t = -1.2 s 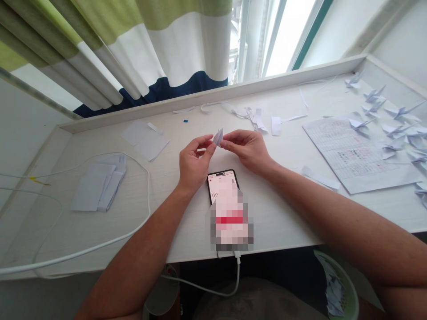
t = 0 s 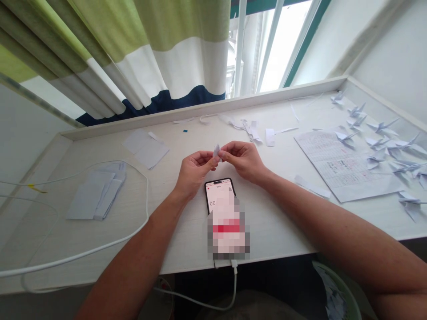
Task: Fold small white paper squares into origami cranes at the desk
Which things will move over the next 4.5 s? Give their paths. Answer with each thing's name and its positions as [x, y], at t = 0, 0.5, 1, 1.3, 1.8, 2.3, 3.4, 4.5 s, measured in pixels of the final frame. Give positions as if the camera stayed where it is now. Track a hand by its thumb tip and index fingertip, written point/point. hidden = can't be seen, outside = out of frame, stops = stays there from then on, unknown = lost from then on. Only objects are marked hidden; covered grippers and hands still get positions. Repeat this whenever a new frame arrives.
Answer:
white origami crane: [216, 153] [217, 153] [216, 151] [216, 152] [216, 156] [217, 155] [212, 151] [223, 159]
left hand: [223, 157]/[218, 156] [225, 159]/[221, 164] [222, 158]/[218, 163] [223, 157]/[218, 163] [223, 158]/[218, 163] [219, 153]/[222, 161] [217, 151]/[216, 155] [228, 165]/[224, 163]
right hand: [217, 154]/[220, 154] [218, 151]/[214, 145] [218, 152]/[218, 152] [219, 153]/[221, 155] [214, 158]/[221, 156] [214, 158]/[220, 155] [213, 155]/[219, 160] [223, 150]/[225, 157]

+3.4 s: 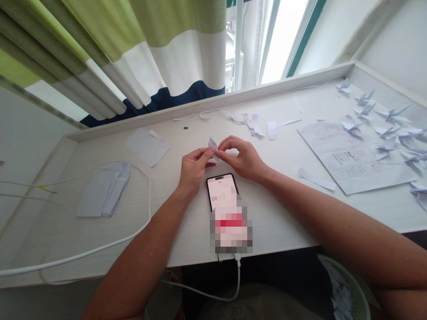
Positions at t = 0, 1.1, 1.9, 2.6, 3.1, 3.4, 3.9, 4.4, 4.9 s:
white origami crane: [213, 147] [223, 155] [221, 158] [226, 156] [218, 152] [216, 148] [216, 148] [217, 150] [215, 154]
left hand: [217, 147]/[217, 151] [229, 160]/[225, 159] [226, 162]/[223, 162] [227, 163]/[226, 151] [221, 154]/[219, 150] [221, 153]/[212, 148] [221, 149]/[215, 149] [220, 148]/[215, 147] [214, 147]/[213, 150]
right hand: [213, 151]/[220, 156] [223, 145]/[226, 153] [227, 154]/[227, 155] [224, 149]/[226, 154] [228, 147]/[224, 141] [215, 155]/[218, 156] [215, 150]/[221, 155] [214, 152]/[218, 156] [213, 156]/[218, 159]

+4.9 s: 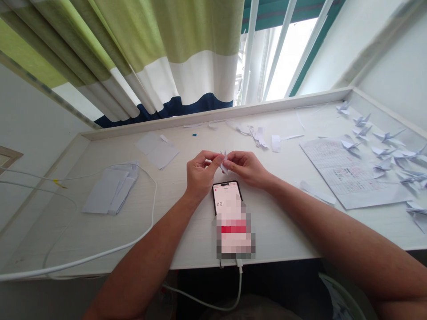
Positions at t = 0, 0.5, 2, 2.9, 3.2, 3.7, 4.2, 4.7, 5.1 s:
left hand: [223, 155]/[222, 158] [224, 156]/[218, 156] [224, 155]/[215, 150] [211, 147]/[212, 147] [220, 154]/[222, 155] [219, 157]/[219, 157] [218, 158]/[219, 158] [224, 159]/[225, 158] [221, 158]/[222, 158]

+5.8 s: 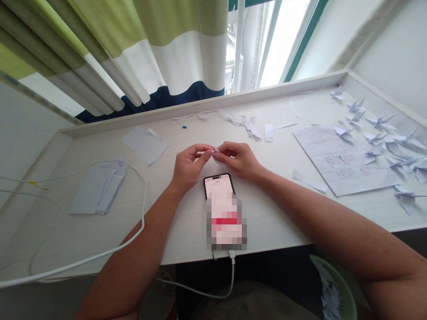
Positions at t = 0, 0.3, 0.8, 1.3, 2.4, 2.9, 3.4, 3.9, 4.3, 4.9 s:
left hand: [214, 150]/[214, 151] [214, 149]/[213, 150] [212, 151]/[211, 152] [212, 149]/[211, 152] [207, 144]/[212, 148] [211, 149]/[210, 152] [219, 154]/[217, 157] [219, 156]/[214, 161] stops
right hand: [211, 155]/[215, 157] [211, 154]/[214, 157] [212, 153]/[216, 157] [212, 152]/[216, 156] [212, 153]/[215, 157] [211, 155]/[214, 156] [217, 147]/[218, 150] stops

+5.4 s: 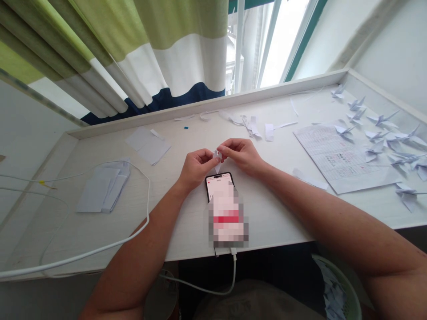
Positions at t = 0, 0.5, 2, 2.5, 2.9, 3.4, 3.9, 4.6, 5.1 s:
white origami crane: [218, 158] [219, 159] [212, 153] [214, 150] [218, 154] [292, 136] [421, 142] [399, 171] hidden
left hand: [224, 158]/[217, 162] [223, 154]/[220, 159] [210, 144]/[210, 148] [212, 146]/[212, 150] [215, 150]/[215, 151] [290, 132]/[280, 136] [419, 145]/[399, 148] [400, 173]/[396, 172] [262, 146]/[256, 149]
right hand: [217, 148]/[218, 152] [214, 149]/[221, 156] [218, 154]/[215, 150] [217, 152]/[214, 146] [215, 150]/[219, 151] [299, 134]/[292, 137] outside/[422, 144] [407, 172]/[402, 171] [304, 165]/[317, 178]

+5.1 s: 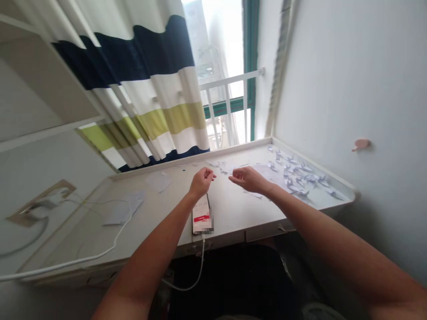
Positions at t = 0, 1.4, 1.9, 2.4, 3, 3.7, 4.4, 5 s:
white paper square: hidden [121, 212] [187, 167] [199, 173] [198, 173] [202, 175] [200, 174] [202, 180]
left hand: [215, 172]/[214, 175] [114, 211]/[119, 209] [181, 168]/[181, 171] [195, 172]/[194, 176] [193, 173]/[194, 177] [194, 173]/[196, 175] [192, 173]/[193, 175] [191, 171]/[194, 173]
right hand: [229, 177]/[237, 184] [121, 203]/[123, 206] [189, 165]/[193, 166] [203, 170]/[206, 172] [205, 167]/[207, 171] [206, 169]/[207, 169] stops

